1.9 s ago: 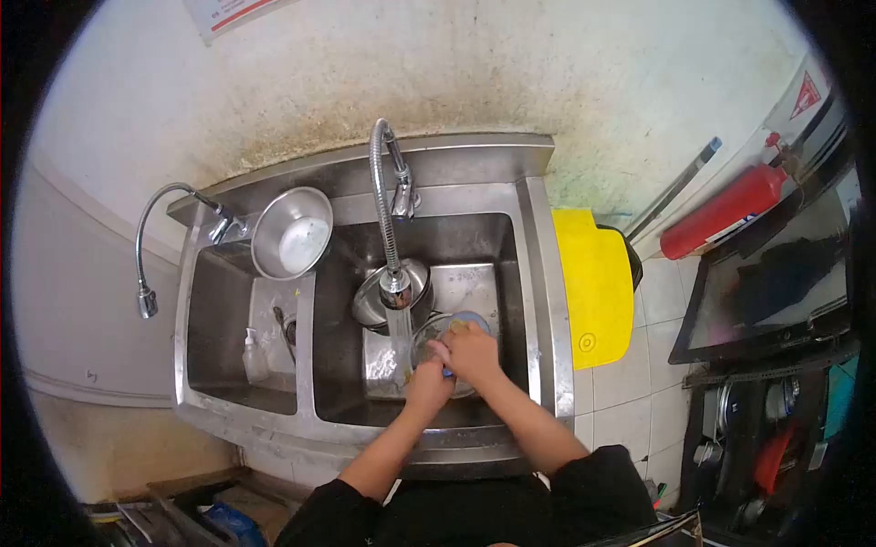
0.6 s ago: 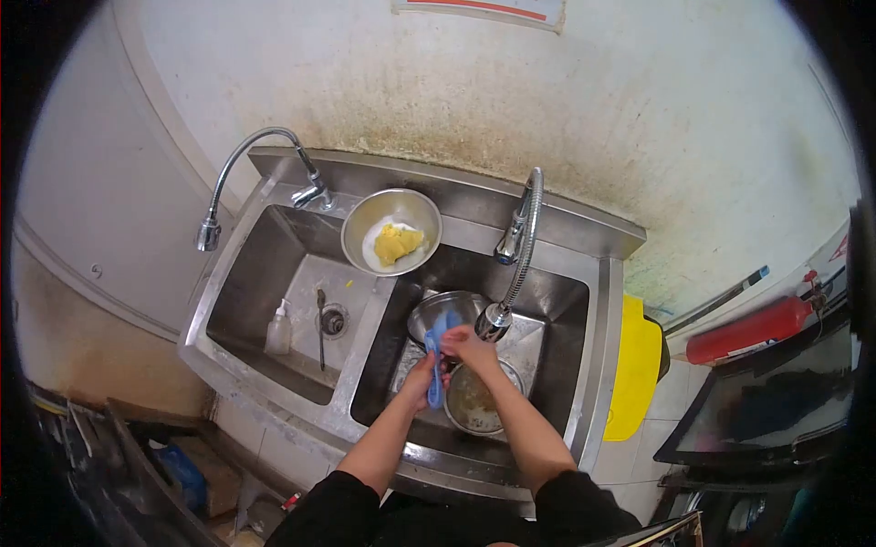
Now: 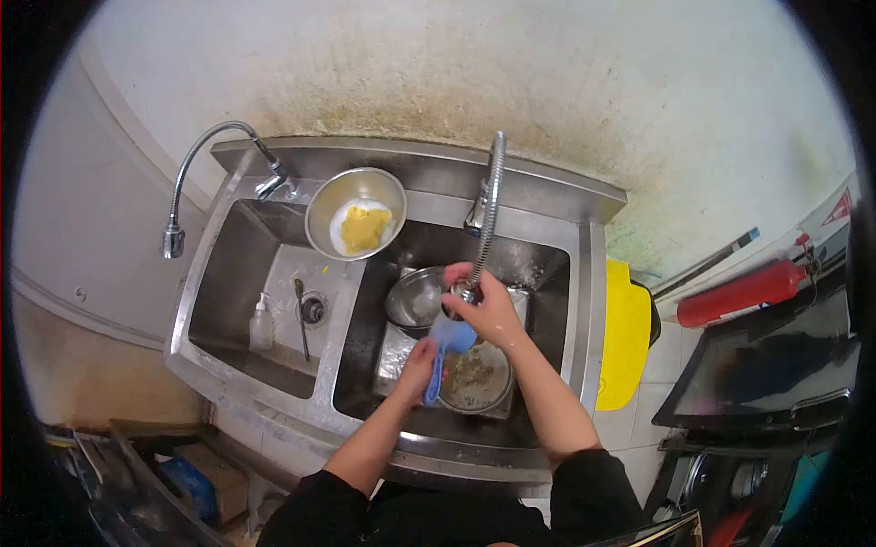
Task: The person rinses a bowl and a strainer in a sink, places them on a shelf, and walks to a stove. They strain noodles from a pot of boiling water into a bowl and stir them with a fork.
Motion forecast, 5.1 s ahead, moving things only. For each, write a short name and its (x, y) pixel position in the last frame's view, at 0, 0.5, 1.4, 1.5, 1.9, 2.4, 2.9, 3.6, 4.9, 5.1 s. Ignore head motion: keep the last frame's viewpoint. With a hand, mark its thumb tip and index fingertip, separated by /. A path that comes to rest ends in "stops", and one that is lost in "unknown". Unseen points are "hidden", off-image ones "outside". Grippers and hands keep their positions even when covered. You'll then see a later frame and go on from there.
blue plastic strainer: (448, 345) (457, 342) (454, 353) (458, 358) (455, 355) (435, 307) (394, 309) (395, 322) (452, 435) (449, 448)
empty steel mixing bowl: (418, 298) (418, 298) (418, 298) (418, 298) (418, 298) (415, 303) (453, 348) (442, 338) (455, 357) (442, 368)
flexible chrome spray faucet: (486, 235) (493, 240) (493, 241) (490, 246) (498, 243) (479, 223) (480, 224) (518, 246) (489, 246) (491, 250)
left hand: (438, 342)/(442, 348) (446, 328)/(456, 332) (439, 383)/(433, 369) (431, 385)/(433, 372) (424, 378)/(431, 366) (439, 329)/(429, 324) (412, 325)/(416, 329) (421, 344)/(419, 340) (412, 428)/(422, 421) (409, 440)/(416, 434)
right hand: (452, 289)/(461, 267) (463, 314)/(469, 294) (469, 312)/(478, 290) (461, 318)/(467, 296) (468, 322)/(473, 300) (446, 295)/(452, 274) (467, 289)/(474, 270) (507, 318)/(512, 296) (460, 317)/(467, 292) (450, 363)/(451, 349)

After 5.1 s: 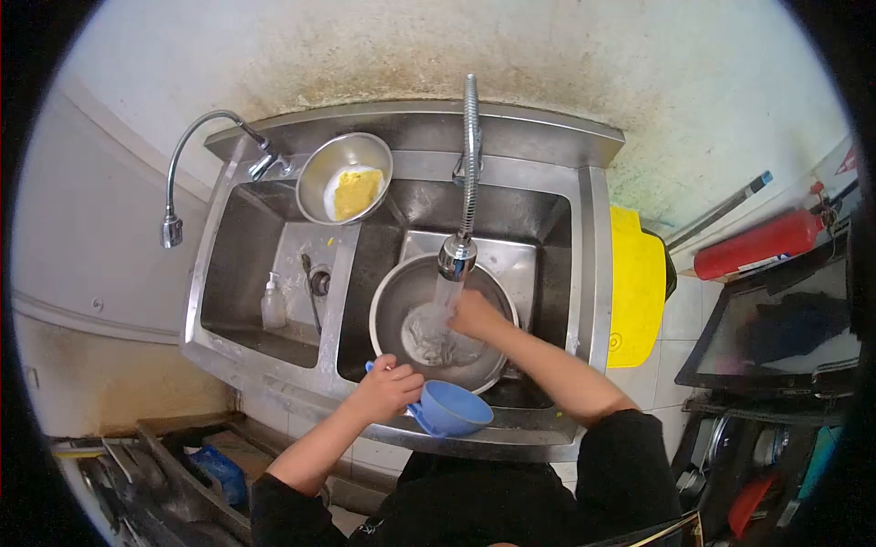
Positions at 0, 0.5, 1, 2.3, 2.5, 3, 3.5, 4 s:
blue plastic strainer: (449, 409) (457, 427) (461, 422) (458, 422) (445, 418) (437, 416) (483, 317) (414, 248)
empty steel mixing bowl: (441, 325) (424, 341) (430, 332) (442, 330) (443, 324) (449, 321) (471, 344) (472, 311)
left hand: (407, 402)/(414, 395) (418, 416)/(421, 411) (414, 419)/(424, 408) (413, 417)/(427, 406) (405, 414)/(415, 403) (398, 412)/(404, 403) (447, 345)/(449, 330) (432, 282)/(428, 284)
right hand: (449, 320)/(450, 306) (441, 339)/(442, 333) (427, 351)/(427, 344) (433, 317)/(430, 310) (417, 386)/(417, 384) (431, 298)/(427, 283) (439, 256)/(438, 246) (461, 247)/(464, 240)

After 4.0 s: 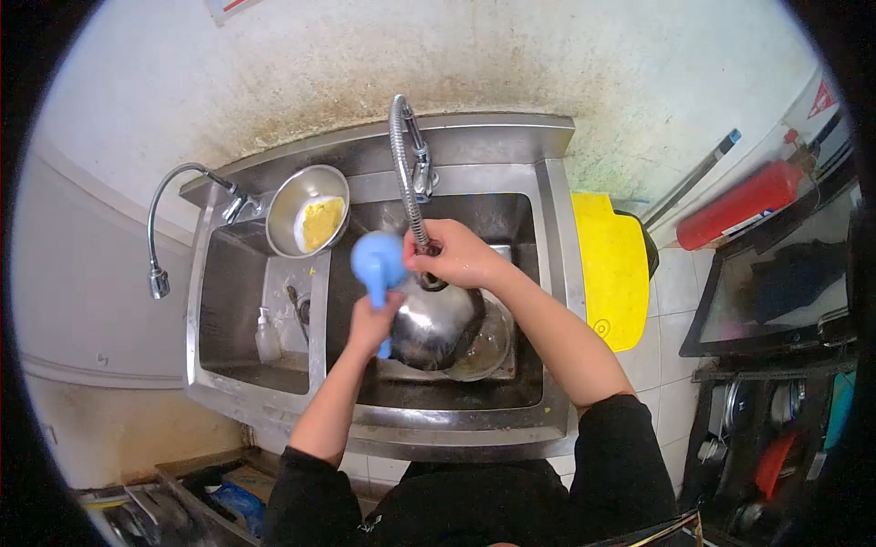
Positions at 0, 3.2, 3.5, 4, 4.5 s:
blue plastic strainer: (378, 269) (794, 363) stops
empty steel mixing bowl: (433, 323) (789, 395) stops
left hand: (399, 299)/(397, 301) (788, 388)/(789, 378) stops
right hand: (411, 264)/(413, 257) (791, 417)/(793, 413) (789, 416)/(792, 416) (791, 414)/(792, 415) (795, 409)/(794, 410)

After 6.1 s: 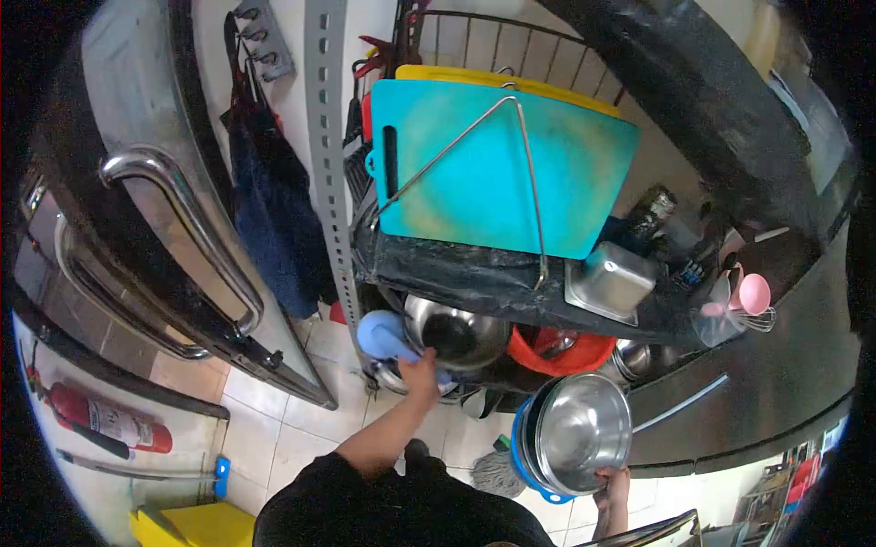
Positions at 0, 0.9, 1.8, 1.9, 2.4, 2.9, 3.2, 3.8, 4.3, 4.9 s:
blue plastic strainer: (385, 338) (381, 384) (758, 278) (740, 275) hidden hidden hidden hidden hidden hidden
stack of steel bowls in a blue colander: (575, 435) (439, 325) hidden hidden hidden hidden hidden hidden hidden hidden
left hand: (434, 351)/(421, 344) (384, 410)/(387, 412) (750, 310)/(745, 301) (729, 300)/(724, 287) unknown
right hand: (601, 470)/(607, 462) (464, 323)/(469, 318) outside outside unknown

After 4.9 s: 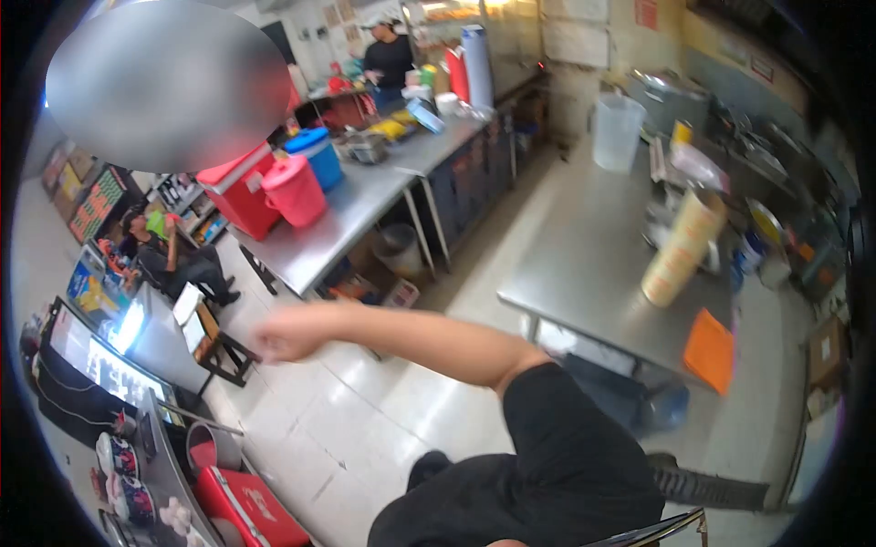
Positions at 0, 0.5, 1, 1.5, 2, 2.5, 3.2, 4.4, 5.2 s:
metal mesh strainer: hidden hidden hidden (620, 85) (620, 85) (620, 81) (663, 72) (650, 68) (656, 69)
left hand: (381, 506)/(376, 503) (365, 308)/(361, 309) (440, 205)/(438, 209) (537, 107)/(539, 108) (547, 91)/(547, 92) (584, 74)/(585, 75) (610, 86)/(611, 88) (609, 79)/(609, 79) (610, 79)/(610, 80)
right hand: (270, 365)/(262, 358) (453, 284)/(454, 285) (512, 205)/(512, 208) (549, 173)/(548, 179) (586, 90)/(588, 92) (612, 80)/(612, 82) (659, 68)/(661, 69) stops

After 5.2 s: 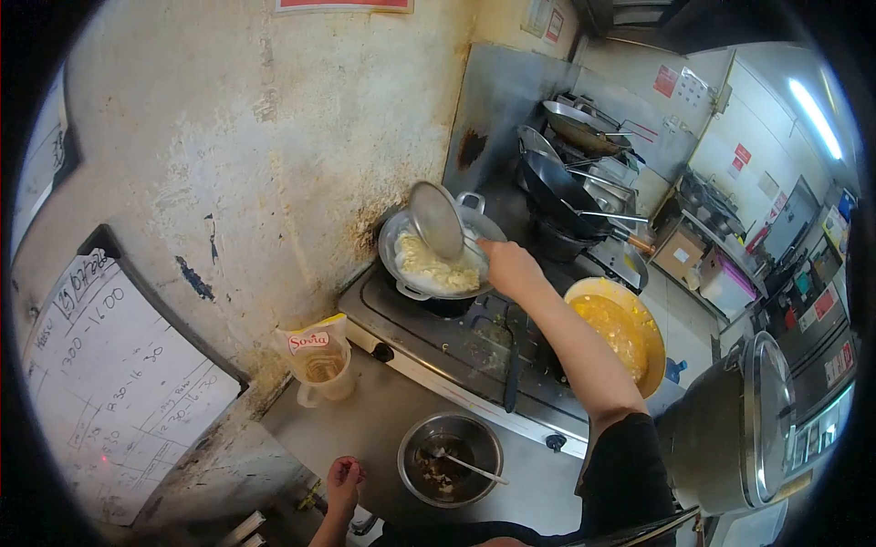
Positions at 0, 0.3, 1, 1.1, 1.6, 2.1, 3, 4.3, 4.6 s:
metal mesh strainer: (438, 222) (433, 229) (472, 249) (473, 243) (455, 223) (467, 235) (486, 232) stops
left hand: (357, 465)/(357, 463) (356, 466)/(357, 465) (372, 472)/(377, 472) (391, 475)/(398, 473) (345, 462)/(363, 454) (546, 474)/(535, 473) (557, 446)/(553, 456) stops
right hand: (498, 265)/(480, 245) (490, 276)/(478, 257) (509, 277)/(499, 270) (510, 268)/(501, 262) (497, 254)/(487, 240) (505, 268)/(490, 252) (513, 264)/(503, 249) (523, 265)/(511, 251) (523, 272)/(509, 254)

